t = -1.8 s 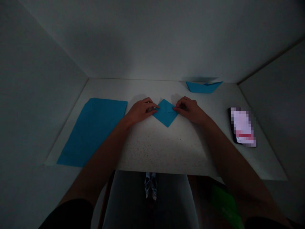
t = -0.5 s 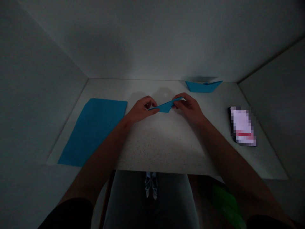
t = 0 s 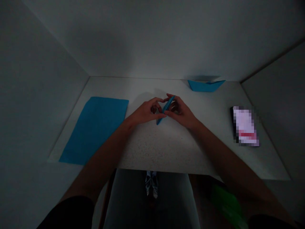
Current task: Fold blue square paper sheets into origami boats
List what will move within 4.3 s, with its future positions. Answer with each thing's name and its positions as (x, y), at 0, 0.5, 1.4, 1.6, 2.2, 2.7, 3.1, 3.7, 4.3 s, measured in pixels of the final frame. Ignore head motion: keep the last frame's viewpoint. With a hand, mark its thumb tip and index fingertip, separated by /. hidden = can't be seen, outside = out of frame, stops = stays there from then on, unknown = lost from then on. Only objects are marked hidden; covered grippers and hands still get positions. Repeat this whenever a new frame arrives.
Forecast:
blue origami paper boat: (165, 109) (164, 109) (164, 102) (164, 103) (165, 94) (164, 96) (164, 101) (166, 98) (179, 100)
left hand: (165, 117)/(165, 104) (162, 113)/(165, 101) (161, 105)/(159, 101) (161, 100)/(158, 105) (152, 91)/(151, 96) (158, 99)/(154, 93) (154, 92)/(152, 102) (148, 88)/(157, 93) (151, 91)/(162, 93)
right hand: (165, 113)/(165, 95) (166, 111)/(165, 95) (169, 104)/(171, 107) (171, 102)/(171, 106) (178, 96)/(177, 100) (176, 101)/(179, 103) (173, 101)/(175, 110) (179, 101)/(182, 93) (188, 107)/(186, 106)

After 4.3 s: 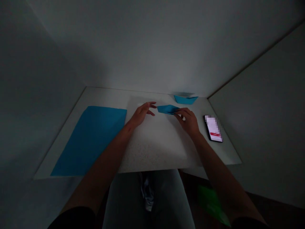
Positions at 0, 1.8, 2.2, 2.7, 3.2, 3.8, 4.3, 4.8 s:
blue origami paper boat: (169, 109) (191, 107) stops
blue paper sheet: (90, 137) (90, 137) (97, 138) (125, 142) (152, 152) (153, 137) (152, 138) (152, 135)
left hand: (150, 102)/(156, 104) (108, 174)/(107, 155) (98, 169)/(104, 162) (143, 165)/(145, 160) (146, 195)/(147, 160) (137, 150)/(135, 150) (151, 147)/(149, 133) (152, 144)/(149, 129)

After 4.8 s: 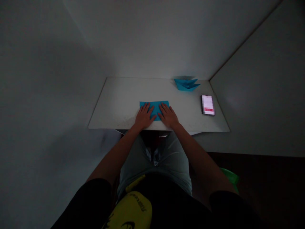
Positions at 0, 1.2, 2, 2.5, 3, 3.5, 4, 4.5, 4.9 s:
blue paper sheet: (155, 111) (168, 123) (162, 120) (169, 122) (161, 126) (165, 129) (168, 130) (168, 125) (167, 124)
left hand: (155, 116)/(153, 106) (156, 122)/(155, 113) (158, 127)/(155, 113) (151, 116)/(149, 119) (153, 120)/(154, 115) (159, 130)/(160, 119) (157, 121)/(159, 117) (162, 125)/(162, 121) (160, 119)/(162, 115)
right hand: (158, 114)/(158, 105) (164, 125)/(165, 120) (166, 127)/(164, 124) (180, 108)/(179, 109) (164, 128)/(163, 118) (162, 132)/(162, 117) (165, 124)/(163, 116) (168, 123)/(167, 120) (167, 118)/(166, 114)

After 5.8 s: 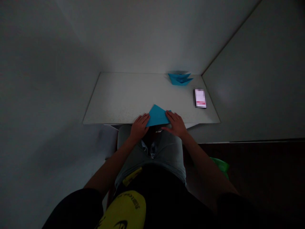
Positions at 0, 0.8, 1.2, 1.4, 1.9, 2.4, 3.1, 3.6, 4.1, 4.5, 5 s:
blue paper sheet: (157, 116) (156, 114) (154, 115) (154, 116) (155, 117) (153, 117) (154, 116) (155, 119) (151, 118) (155, 121) (155, 110)
left hand: (148, 125)/(152, 116) (145, 110)/(144, 104) (143, 123)/(146, 115) (140, 124)/(145, 119) (144, 118)/(144, 115) (141, 112)/(140, 106) (141, 113)/(141, 110) (140, 119)/(145, 116) (144, 123)/(146, 115) (144, 123)/(146, 119) (143, 111)/(142, 109)
right hand: (162, 126)/(164, 112) (165, 107)/(165, 105) (164, 115)/(160, 112) (164, 117)/(159, 113) (164, 117)/(160, 114) (165, 124)/(162, 118) (163, 114)/(163, 105) (168, 117)/(164, 114) (148, 126)/(147, 114) (163, 125)/(163, 115) (164, 113)/(165, 112)

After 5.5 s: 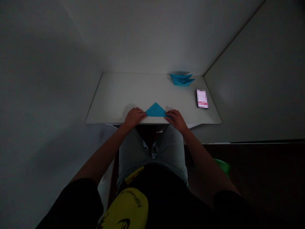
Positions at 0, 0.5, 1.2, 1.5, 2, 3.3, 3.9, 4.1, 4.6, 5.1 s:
blue paper sheet: (156, 111) (156, 112) (157, 111) (157, 111) (161, 111) (151, 114) stops
left hand: (147, 116)/(147, 115) (147, 117)/(148, 115) (148, 116)/(151, 112) (151, 116)/(153, 110) (153, 115)/(157, 110) (149, 110)/(153, 104) (150, 117)/(155, 110) (151, 117)/(156, 108) (154, 114)/(159, 104) (153, 114)/(158, 104)
right hand: (165, 118)/(164, 115) (165, 117)/(165, 113) (165, 117)/(165, 112) (167, 116)/(166, 111) (163, 110)/(167, 104) (157, 114)/(154, 106) (167, 113)/(164, 108) (195, 100)/(192, 97) (206, 94)/(203, 94) (205, 96)/(202, 94)

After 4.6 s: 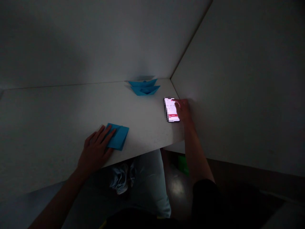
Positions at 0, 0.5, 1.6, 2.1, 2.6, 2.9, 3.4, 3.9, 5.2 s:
blue paper sheet: (116, 137) (116, 137) (121, 134) (122, 135) (122, 134) (123, 134) (119, 134) (122, 142) (124, 133)
left hand: (112, 145)/(116, 129) (111, 145)/(115, 129) (111, 147)/(110, 133) (107, 146)/(108, 142) (104, 143)/(105, 141) (105, 141)/(104, 134) (114, 155)/(112, 138) (100, 155)/(108, 146) (117, 144)/(117, 135)
right hand: (176, 102)/(173, 101) (175, 103)/(172, 100) (126, 145)/(120, 138) (122, 140)/(122, 137) (125, 137)/(124, 135) (125, 135)/(122, 132) (115, 151)/(110, 137) (118, 160)/(117, 143) (125, 140)/(122, 131)

